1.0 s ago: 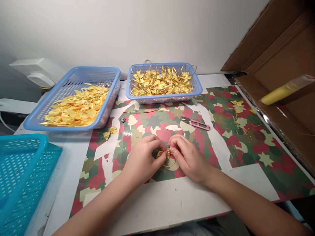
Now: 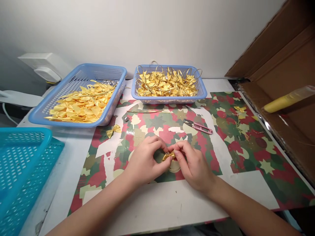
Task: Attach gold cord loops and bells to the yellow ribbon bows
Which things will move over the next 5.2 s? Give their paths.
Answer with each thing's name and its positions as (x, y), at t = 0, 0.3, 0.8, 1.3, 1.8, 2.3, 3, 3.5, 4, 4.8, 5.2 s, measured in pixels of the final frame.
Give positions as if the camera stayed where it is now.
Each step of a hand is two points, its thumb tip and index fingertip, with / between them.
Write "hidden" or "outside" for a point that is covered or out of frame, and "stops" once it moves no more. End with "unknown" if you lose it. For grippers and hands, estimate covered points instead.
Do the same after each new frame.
yellow ribbon bow with gold cord loop and bell: (169, 156) (168, 157) (167, 155) (165, 157) (168, 152) (168, 160) (169, 152) (170, 150) (165, 156) (162, 154) (162, 151)
left hand: (168, 156)/(166, 155) (168, 155)/(168, 157) (167, 154)/(168, 157) (170, 154)/(171, 156) (171, 152)/(172, 150) (174, 166)/(177, 168) (165, 156)/(178, 146) (166, 157)/(182, 142) (172, 154)/(172, 159) (170, 150)/(168, 152) (170, 147)/(166, 147)
right hand: (177, 151)/(172, 154) (177, 150)/(174, 155) (177, 150)/(175, 155) (177, 151)/(173, 156) (178, 150)/(174, 147) (184, 144)/(178, 150) (181, 143)/(176, 147) (185, 145)/(183, 152) (173, 152)/(174, 156) (174, 150)/(178, 156) (174, 148)/(178, 155)

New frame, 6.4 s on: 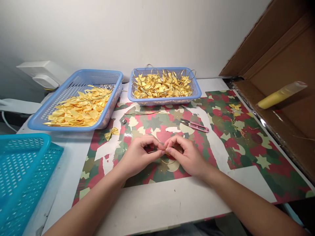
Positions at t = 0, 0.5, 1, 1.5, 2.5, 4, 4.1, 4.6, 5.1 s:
sewing needle with thread: hidden hidden hidden hidden (163, 143) (157, 141) (162, 141) hidden hidden
left hand: (163, 150)/(164, 153) (167, 150)/(163, 147) (164, 146)/(161, 147) (166, 146)/(160, 144) (165, 148)/(161, 155) (166, 146)/(164, 144) (165, 146)/(163, 141) (166, 146)/(163, 140) (166, 146)/(166, 147)

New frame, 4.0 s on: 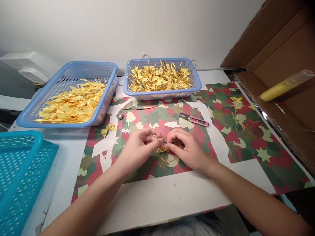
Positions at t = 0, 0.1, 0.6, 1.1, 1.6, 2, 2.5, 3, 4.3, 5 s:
yellow ribbon bow with gold cord loop and bell: (163, 149) (163, 150) (163, 150) (163, 150) (165, 153) (166, 155) (164, 156) (164, 155) (165, 155) (165, 152)
left hand: (165, 141)/(163, 139) (164, 141)/(162, 136) (165, 141)/(162, 135) (165, 141)/(165, 142) (167, 146)/(166, 143) (170, 147)/(165, 146) (171, 147)/(169, 148) (167, 147)/(166, 151) (167, 150)/(163, 147) (167, 145)/(163, 142)

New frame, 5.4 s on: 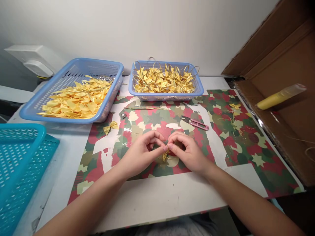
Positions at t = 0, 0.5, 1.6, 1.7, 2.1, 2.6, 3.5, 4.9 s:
left hand: (168, 144)/(164, 144) (164, 147)/(168, 149) (165, 154)/(165, 156) (165, 153)/(165, 157) (172, 144)/(172, 150) (170, 140)/(169, 145) (169, 142)/(168, 145) (166, 139)/(164, 143)
right hand: (169, 144)/(171, 150) (173, 139)/(175, 145) (183, 131)/(184, 138) (183, 131)/(183, 139) (179, 135)/(179, 141) (170, 153)/(173, 156) (169, 149)/(172, 158) (170, 149)/(172, 158)

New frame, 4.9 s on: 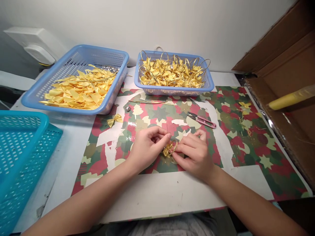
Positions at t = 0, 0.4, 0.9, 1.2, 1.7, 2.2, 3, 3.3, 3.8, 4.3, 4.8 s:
left hand: (172, 135)/(169, 139) (170, 132)/(168, 137) (168, 132)/(167, 137) (169, 133)/(167, 137) (168, 131)/(167, 136) (166, 127)/(165, 133) (165, 127)/(163, 133) (165, 128)/(163, 134) (163, 124)/(162, 131) (160, 121)/(158, 128) (160, 121)/(158, 128)
right hand: (176, 146)/(177, 155) (175, 146)/(176, 154) (176, 146)/(178, 154) (176, 145)/(179, 155) (174, 146)/(175, 155) (172, 147)/(171, 154) (173, 145)/(171, 148) (168, 144)/(167, 150) (168, 144)/(166, 151) (169, 145)/(168, 152) (170, 146)/(169, 152)

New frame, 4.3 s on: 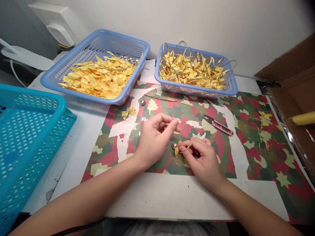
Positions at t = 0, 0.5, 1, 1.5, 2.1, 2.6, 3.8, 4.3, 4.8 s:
yellow ribbon bow with gold cord loop and bell: (178, 149) (178, 148) (178, 149) (179, 150) (178, 149) (180, 148) (180, 148) (180, 148) (194, 157)
pink thread snips: (219, 125) (219, 125) (219, 125) (219, 125) (219, 125) (215, 125) (203, 144) (217, 134) (217, 134)
sewing needle with thread: (171, 116) (171, 115) (175, 119) (173, 117) (171, 116) (171, 116) (173, 115) (175, 124) (179, 124)
left hand: (180, 120)/(176, 127) (180, 120)/(176, 127) (184, 124)/(179, 131) (182, 123)/(177, 130) (180, 120)/(174, 125) (178, 119)/(173, 126) (175, 118)/(171, 124) (170, 127)/(168, 124) (197, 151)/(191, 151)
right hand: (182, 146)/(180, 153) (183, 148)/(182, 153) (182, 147)/(180, 152) (183, 149)/(185, 157) (188, 147)/(188, 152) (212, 126)/(216, 127) (201, 144)/(202, 146) (189, 141)/(188, 135) (197, 146)/(193, 152)

